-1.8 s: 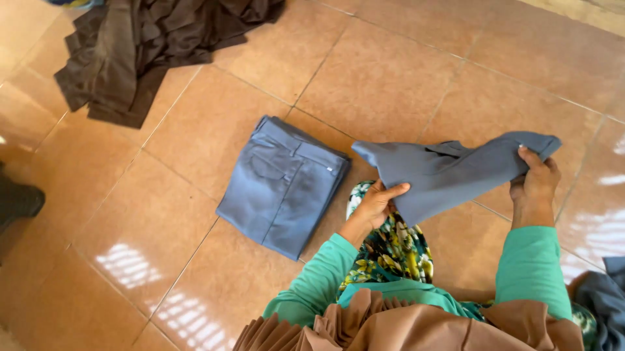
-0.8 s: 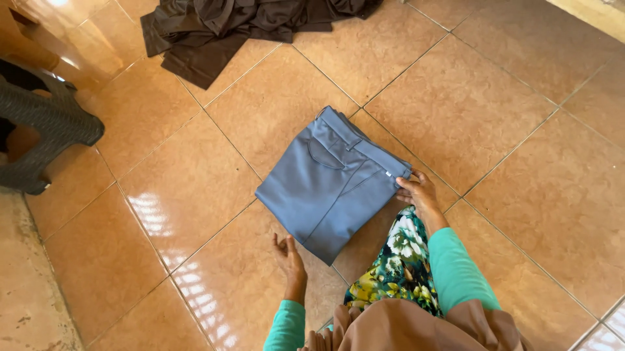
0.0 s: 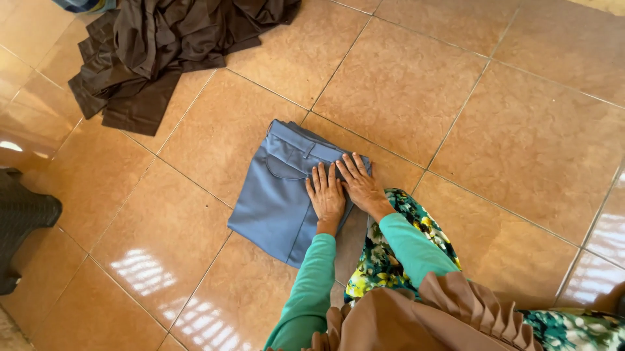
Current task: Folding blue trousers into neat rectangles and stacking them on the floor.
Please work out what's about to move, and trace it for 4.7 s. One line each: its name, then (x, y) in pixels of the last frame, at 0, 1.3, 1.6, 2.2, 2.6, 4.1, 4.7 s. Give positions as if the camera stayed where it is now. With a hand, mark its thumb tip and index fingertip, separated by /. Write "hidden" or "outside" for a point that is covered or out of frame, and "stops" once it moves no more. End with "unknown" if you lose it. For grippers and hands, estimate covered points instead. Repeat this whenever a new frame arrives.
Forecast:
left hand: (338, 180)/(332, 163) (531, 207)/(533, 188) (615, 267)/outside outside outside outside outside
right hand: (343, 184)/(337, 162) (535, 215)/(560, 201) (618, 270)/outside outside outside outside outside

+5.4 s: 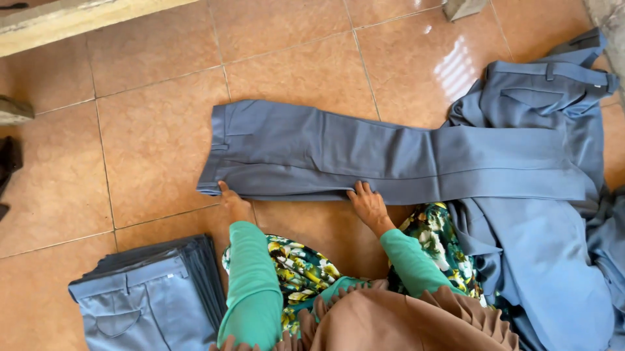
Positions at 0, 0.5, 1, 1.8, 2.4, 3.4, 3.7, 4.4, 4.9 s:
blue trousers with flap pocket: (386, 161) (330, 164) (279, 170) (266, 179) (271, 177) (270, 177) (265, 177) (268, 173) (266, 172)
left hand: (236, 193)/(211, 191) (267, 191)/(275, 205) (239, 218)/(208, 207) (297, 197)/(289, 180) (298, 194)/(298, 183) (293, 193)/(294, 182) (289, 154)/(291, 143) (284, 144)/(283, 141) (302, 145)/(299, 130)
right hand: (354, 196)/(352, 195) (323, 197)/(325, 201) (341, 204)/(339, 205) (385, 170)/(399, 165) (406, 172)/(416, 161) (396, 166)/(415, 153) (394, 168)/(409, 149) (395, 159)/(402, 157) (398, 168)/(419, 160)

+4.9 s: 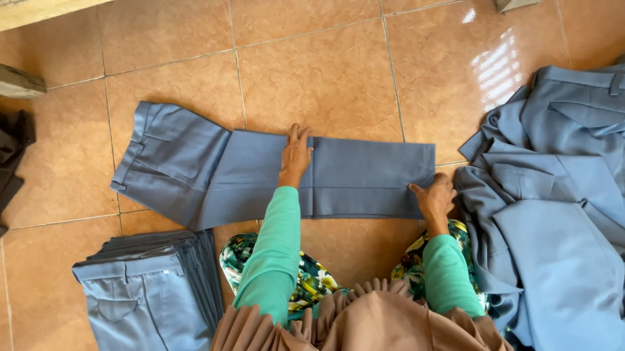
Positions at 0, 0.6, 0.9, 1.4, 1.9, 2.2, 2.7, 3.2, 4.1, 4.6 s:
blue trousers with flap pocket: (271, 175) (301, 185) (325, 186) (293, 178) (292, 179) (335, 187) (335, 201) (334, 190) (291, 223) (325, 192)
left hand: (311, 150)/(309, 134) (354, 199)/(348, 186) (404, 210)/(404, 195) (286, 183)/(290, 183) (295, 207)/(293, 191) (351, 212)/(343, 192) (301, 194)/(319, 192) (288, 212)/(279, 204) (274, 248)/(268, 235) (346, 229)/(347, 245)
right hand: (412, 184)/(436, 178) (450, 182)/(460, 155) (455, 189)/(467, 156) (344, 190)/(349, 172) (391, 207)/(408, 190) (435, 211)/(448, 188) (330, 215)/(338, 190) (340, 247)/(351, 214) (348, 260)/(332, 241) (347, 233)/(362, 226)

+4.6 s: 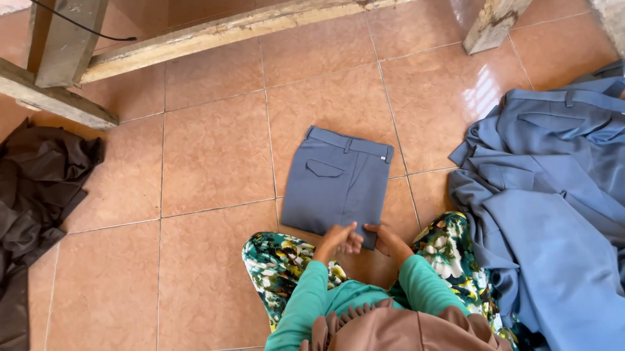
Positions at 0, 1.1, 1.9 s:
blue trousers with flap pocket: (337, 187) (317, 205) (195, 291)
left hand: (356, 219)/(358, 236) (300, 232)/(299, 232) (215, 341)/outside
right hand: (356, 219)/(370, 219) (345, 174)/(358, 173) (232, 249)/(235, 228)

